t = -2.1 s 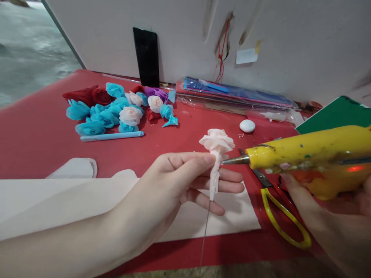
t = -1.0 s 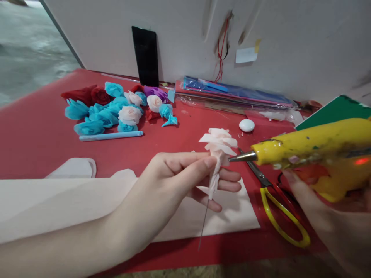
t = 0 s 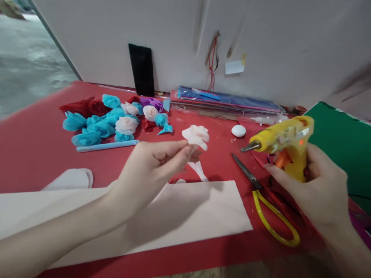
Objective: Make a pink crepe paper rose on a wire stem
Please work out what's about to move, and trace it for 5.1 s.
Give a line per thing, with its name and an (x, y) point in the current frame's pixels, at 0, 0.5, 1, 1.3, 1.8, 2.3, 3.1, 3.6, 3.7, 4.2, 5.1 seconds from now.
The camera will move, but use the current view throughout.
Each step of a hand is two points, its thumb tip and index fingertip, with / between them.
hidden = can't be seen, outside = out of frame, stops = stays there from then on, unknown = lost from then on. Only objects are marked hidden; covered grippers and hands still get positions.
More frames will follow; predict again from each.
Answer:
pink crepe paper rose on wire stem: (194, 144) (188, 135) (192, 138) (195, 139) (192, 134) (181, 125) (189, 134) (187, 133) (187, 133) (187, 133) (191, 139)
yellow hot glue gun: (287, 141) (277, 138) (292, 155) stops
left hand: (192, 152)/(199, 164) (188, 144)/(184, 164) (192, 147)/(191, 169) (190, 124)/(200, 145) (194, 141)/(201, 165) (180, 128)/(191, 148) (187, 140)/(204, 165) (186, 140)/(198, 168) (187, 139)/(199, 168) (186, 140)/(200, 167) (189, 144)/(197, 171)
right hand: (263, 163)/(281, 161) (264, 151)/(283, 153) (241, 158)/(234, 135) (210, 161)/(198, 167) (234, 134)/(222, 143) (195, 192)/(198, 225) (199, 152)/(193, 153) (267, 101)/(262, 106) (265, 108)/(262, 115) (220, 133)/(218, 139) (206, 152)/(204, 153)

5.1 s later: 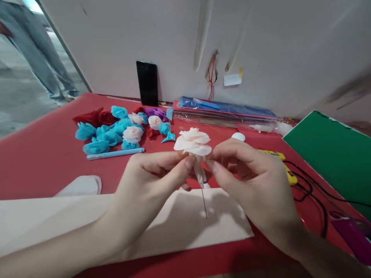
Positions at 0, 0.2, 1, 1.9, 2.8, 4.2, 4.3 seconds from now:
left hand: (194, 159)/(200, 182) (190, 156)/(199, 170) (196, 160)/(206, 182) (198, 165)/(216, 186) (198, 167)/(209, 190) (191, 161)/(201, 196) (193, 159)/(197, 195)
right hand: (208, 165)/(207, 166) (209, 165)/(208, 168) (206, 169)/(202, 169) (209, 180)/(201, 165) (217, 171)/(207, 170) (203, 170)/(190, 207) (203, 173)/(188, 205)

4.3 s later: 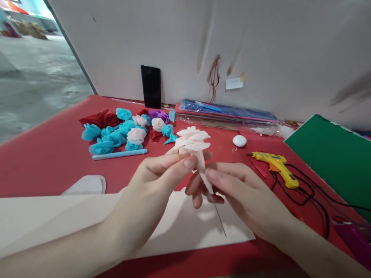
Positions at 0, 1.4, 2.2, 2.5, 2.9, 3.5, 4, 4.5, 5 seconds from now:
pink crepe paper rose on wire stem: (197, 154) (200, 160) (206, 151) (203, 153) (202, 153) (202, 143) (199, 142) stops
left hand: (195, 158)/(199, 191) (206, 165)/(206, 206) (203, 168)/(207, 178) (200, 165)/(201, 187) (202, 169)/(203, 191) (201, 165)/(200, 196) (201, 163)/(201, 194) (204, 163)/(200, 194) (206, 166)/(204, 197)
right hand: (204, 170)/(190, 200) (201, 187)/(203, 214) (194, 173)/(181, 184) (193, 175)/(181, 183) (191, 175)/(180, 185) (197, 177)/(192, 195) (195, 177)/(192, 197) (200, 173)/(195, 197) (199, 174)/(201, 203)

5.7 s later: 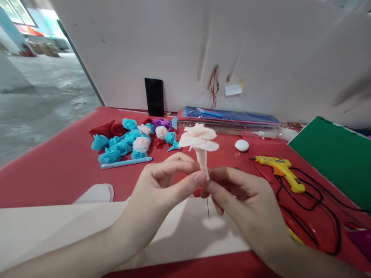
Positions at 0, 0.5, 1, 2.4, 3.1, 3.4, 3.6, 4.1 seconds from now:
left hand: (204, 172)/(208, 188) (202, 171)/(190, 189) (205, 171)/(209, 183) (206, 174)/(204, 187) (206, 173)/(214, 185) (207, 173)/(215, 192) (209, 175)/(213, 198) (205, 170)/(209, 192)
right hand: (201, 182)/(195, 184) (198, 184)/(194, 188) (204, 179)/(199, 176) (197, 186)/(198, 187) (202, 183)/(203, 184) (201, 185)/(203, 186) (204, 186)/(205, 184) (198, 179)/(200, 185)

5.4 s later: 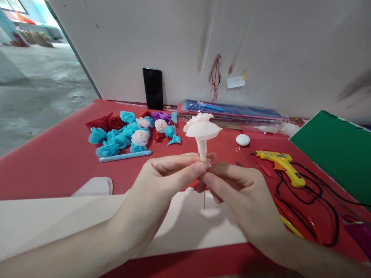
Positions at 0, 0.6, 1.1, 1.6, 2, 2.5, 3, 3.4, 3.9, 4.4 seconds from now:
pink crepe paper rose on wire stem: (202, 141) (208, 142) (202, 143) (200, 143) (203, 145) (199, 143) (201, 145) (198, 144) (194, 142) (201, 150)
left hand: (207, 164)/(212, 184) (208, 162)/(208, 203) (204, 161)/(209, 197) (204, 160)/(212, 189) (205, 162)/(211, 193) (203, 159)/(211, 175) (205, 158)/(213, 174) (201, 158)/(207, 172) (199, 156)/(207, 165) (203, 164)/(203, 171)
right hand: (198, 173)/(190, 174) (203, 178)/(204, 202) (197, 176)/(197, 195) (198, 178)/(192, 188) (200, 177)/(200, 198) (197, 173)/(198, 193) (197, 176)/(196, 189) (199, 168)/(202, 194) (222, 151)/(222, 180) (290, 164)/(290, 169)

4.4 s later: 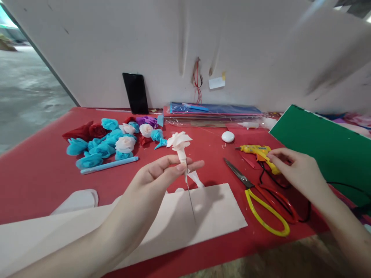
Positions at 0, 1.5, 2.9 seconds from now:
pink crepe paper rose on wire stem: (181, 151) (184, 161) (190, 168)
yellow hot glue gun: (261, 154) (261, 154) (254, 162)
left hand: (184, 164)/(184, 171) (190, 171)/(189, 183) (196, 171)/(195, 186)
right hand: (266, 155)/(267, 159) (266, 154)/(262, 154) (240, 175)/(256, 179)

